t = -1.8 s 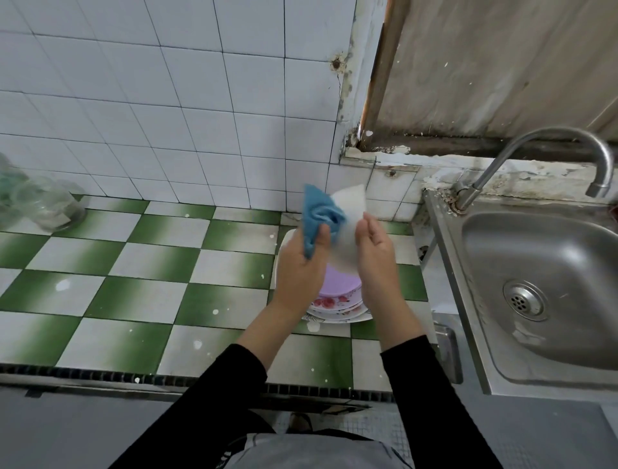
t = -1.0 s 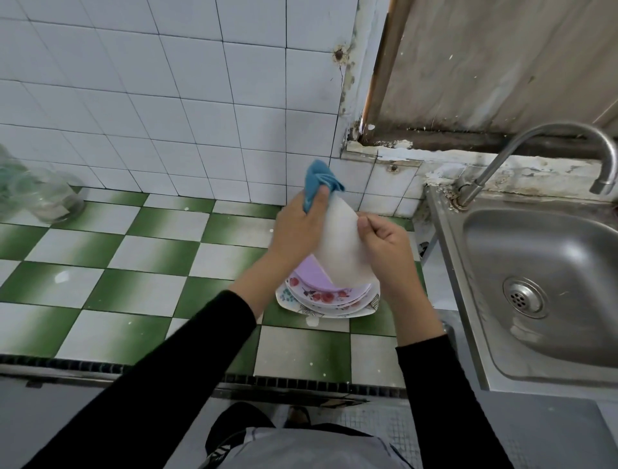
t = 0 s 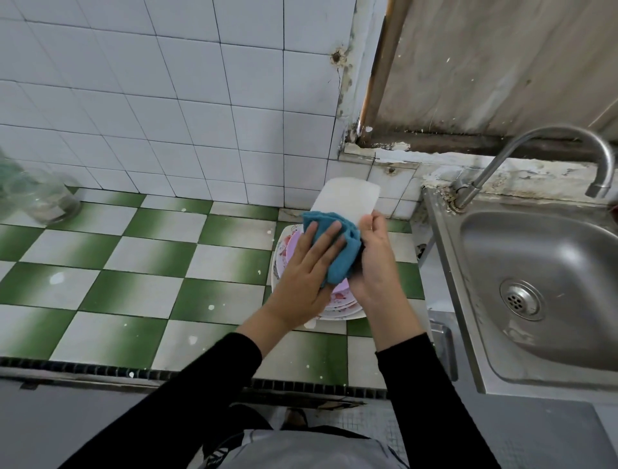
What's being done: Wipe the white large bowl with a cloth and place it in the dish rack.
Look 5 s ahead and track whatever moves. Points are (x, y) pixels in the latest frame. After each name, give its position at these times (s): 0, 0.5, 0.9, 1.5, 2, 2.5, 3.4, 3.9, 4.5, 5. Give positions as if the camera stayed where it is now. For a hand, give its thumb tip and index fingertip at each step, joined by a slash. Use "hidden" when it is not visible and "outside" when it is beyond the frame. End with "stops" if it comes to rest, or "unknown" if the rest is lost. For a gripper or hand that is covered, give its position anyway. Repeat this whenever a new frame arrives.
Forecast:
blue cloth: (338, 242) (352, 218) (303, 215) (324, 222) (318, 198) (303, 231) (268, 206) (297, 198) (347, 283) (324, 220)
large white bowl: (346, 208) (352, 238) (349, 252) (353, 228) (337, 261) (347, 233) (334, 230) (344, 243) (339, 242) (373, 233)
left hand: (341, 269)/(345, 231) (351, 240)/(348, 205) (306, 205)/(315, 213) (329, 240)/(318, 210) (320, 199)/(327, 211) (315, 242)/(310, 225) (288, 220)/(279, 214) (308, 220)/(294, 192) (337, 296)/(338, 296) (326, 224)/(326, 225)
right hand: (363, 216)/(351, 210) (367, 216)/(351, 222) (384, 228)/(374, 232) (383, 221)/(373, 223) (369, 225)/(356, 231) (382, 232)/(372, 224) (389, 231)/(346, 246) (380, 235)/(329, 237) (382, 233)/(339, 237) (412, 222)/(378, 222)

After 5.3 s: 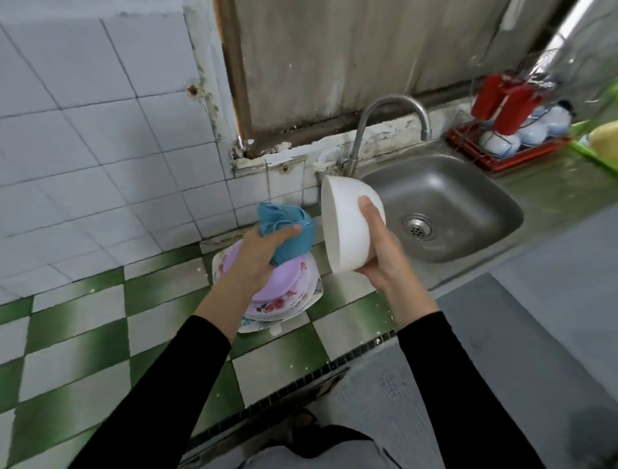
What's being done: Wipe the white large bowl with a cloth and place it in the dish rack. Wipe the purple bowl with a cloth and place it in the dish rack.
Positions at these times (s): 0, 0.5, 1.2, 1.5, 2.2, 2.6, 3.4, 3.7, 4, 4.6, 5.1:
blue cloth: (288, 229) (496, 240) outside outside outside outside outside (609, 137) (577, 169) (533, 254) (495, 401)
large white bowl: (350, 223) (562, 296) outside outside outside outside outside outside outside hidden hidden
left hand: (298, 228)/(292, 219) (500, 255)/(495, 240) outside outside outside outside outside (615, 148)/(607, 137) (584, 181)/(573, 171) (545, 267)/(530, 260) (507, 404)/(501, 408)
right hand: (358, 201)/(354, 214) (606, 279)/(606, 303) outside outside outside outside outside outside (593, 180)/(582, 177) (550, 248)/(539, 251) (496, 355)/(485, 351)

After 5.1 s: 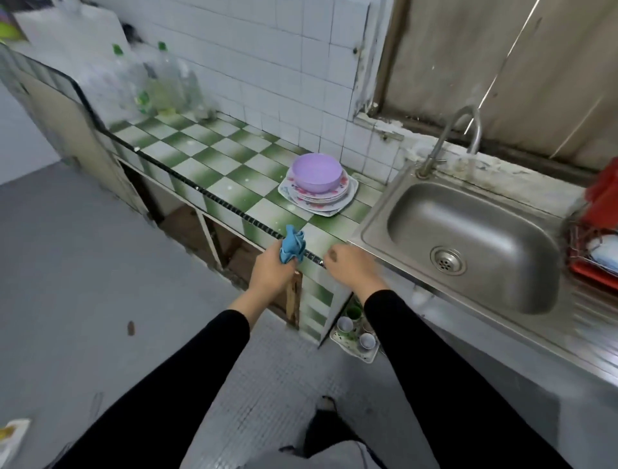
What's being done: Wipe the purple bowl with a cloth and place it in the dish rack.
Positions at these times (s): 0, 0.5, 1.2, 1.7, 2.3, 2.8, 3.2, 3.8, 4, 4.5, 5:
blue cloth: (293, 244) (280, 195) (286, 157) (283, 145) (289, 142) (295, 139) (297, 138) (298, 136) (298, 137) (317, 137) (388, 155)
purple bowl: (317, 172) (317, 172) (319, 188) (325, 194) (360, 181) (361, 182) (360, 179) (355, 175) (355, 175) (370, 167) (438, 200)
left hand: (297, 258)/(292, 253) (283, 206)/(280, 202) (287, 166)/(286, 160) (284, 153)/(283, 149) (289, 146)/(289, 143) (296, 144)/(295, 141) (298, 143)/(297, 140) (299, 142)/(297, 138) (300, 142)/(298, 139) (316, 143)/(317, 141) (383, 162)/(387, 159)
right hand: (327, 253)/(332, 260) (313, 206)/(317, 212) (324, 182)/(329, 191) (320, 187)/(328, 185) (344, 178)/(356, 175) (350, 176)/(364, 175) (348, 174)/(362, 170) (340, 168)/(360, 160) (340, 167)/(358, 159) (350, 158)/(354, 153) (416, 181)/(424, 194)

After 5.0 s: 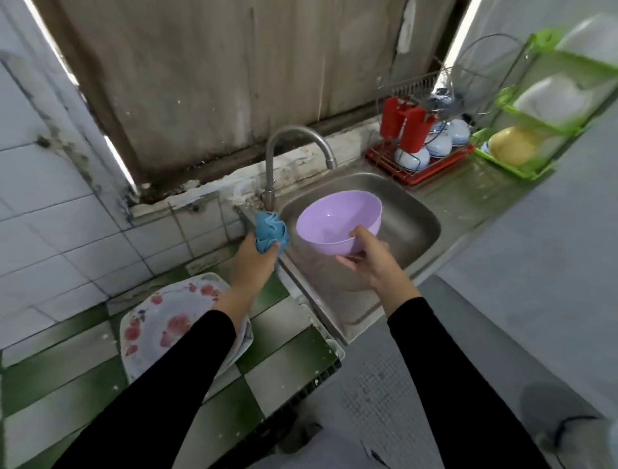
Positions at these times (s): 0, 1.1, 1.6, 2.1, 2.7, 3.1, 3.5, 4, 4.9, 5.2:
blue cloth: (270, 231) (327, 224) (235, 248) (102, 279) (141, 280) (107, 301) (136, 262) (111, 318) (111, 283) (119, 263)
purple bowl: (339, 221) (386, 212) (293, 240) (174, 267) (100, 299) (118, 283) (96, 307) (122, 290) (132, 289) (100, 311)
left hand: (276, 242)/(272, 235) (329, 234)/(327, 226) (242, 254)/(237, 255) (118, 293)/(114, 282) (162, 292)/(170, 290) (123, 333)/(93, 289) (155, 289)/(131, 248) (126, 341)/(112, 318) (113, 316)/(94, 272) (145, 289)/(107, 253)
right hand: (348, 233)/(354, 235) (373, 233)/(410, 217) (319, 227)/(313, 238) (193, 235)/(192, 240) (133, 259)/(126, 274) (146, 240)/(136, 249) (141, 249)/(115, 267) (134, 238)/(137, 254) (146, 246)/(148, 257) (135, 253)/(118, 263)

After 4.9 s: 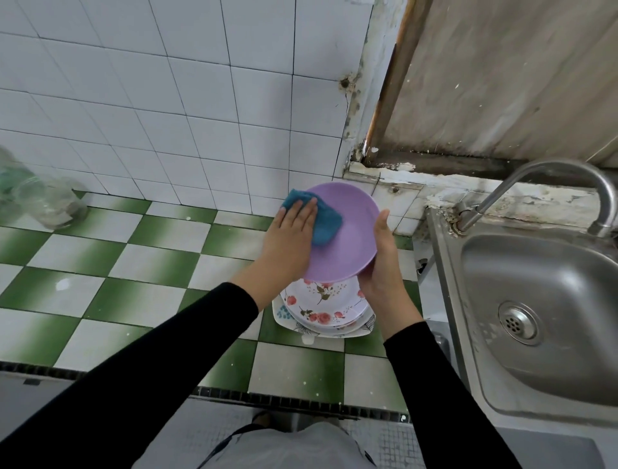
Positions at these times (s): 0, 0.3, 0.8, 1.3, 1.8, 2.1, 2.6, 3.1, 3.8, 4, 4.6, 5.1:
blue cloth: (318, 216) (336, 205) (331, 275) (333, 224) (321, 264) (349, 267) (316, 226) (294, 259) (359, 217) (349, 205) (327, 193) (296, 229)
purple bowl: (334, 232) (308, 234) (332, 235) (309, 240) (322, 244) (335, 229) (349, 221) (348, 223) (361, 256) (356, 250) (348, 251) (350, 232)
left hand: (304, 241)/(313, 201) (340, 238)/(333, 192) (330, 279)/(316, 277) (320, 252)/(332, 212) (315, 280)/(325, 254) (347, 281)/(344, 279) (338, 239)/(332, 227) (300, 238)/(302, 237) (361, 236)/(363, 200) (357, 220)/(357, 198) (333, 199)/(337, 211) (313, 239)/(304, 223)
right hand: (374, 208)/(354, 213) (360, 207)/(336, 205) (373, 198)/(356, 209) (355, 210)/(334, 217) (357, 222)/(352, 224) (374, 208)/(368, 210) (391, 236)/(354, 247) (394, 239)/(382, 221) (377, 225)/(357, 229) (375, 223)/(359, 226) (376, 221)/(362, 244) (389, 238)/(381, 222)

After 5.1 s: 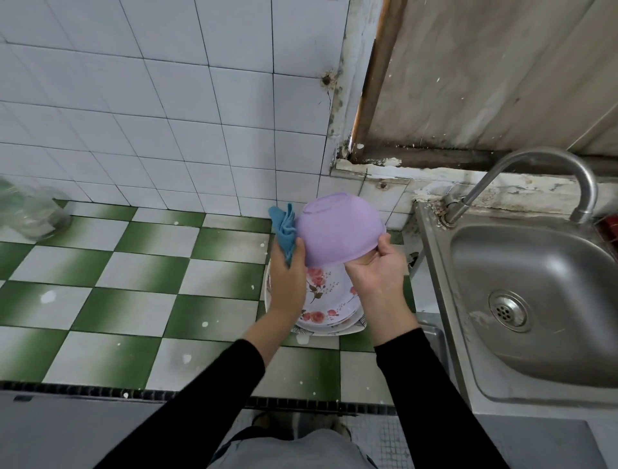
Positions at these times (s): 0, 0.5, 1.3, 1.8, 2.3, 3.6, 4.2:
blue cloth: (284, 229) (336, 227) (298, 202) (284, 229) (294, 231) (331, 246) (294, 254)
purple bowl: (338, 229) (345, 229) (322, 255) (324, 234) (310, 263) (298, 242) (344, 249)
left hand: (301, 239)/(291, 223) (331, 251)/(338, 214) (298, 197)/(307, 204) (290, 242)/(287, 225) (287, 252)/(287, 219) (337, 259)/(338, 257) (302, 250)/(297, 243)
right hand: (377, 234)/(368, 219) (355, 219)/(336, 213) (354, 223)/(341, 231) (360, 231)/(344, 221) (337, 223)/(324, 228) (340, 236)/(299, 244) (377, 238)/(350, 237)

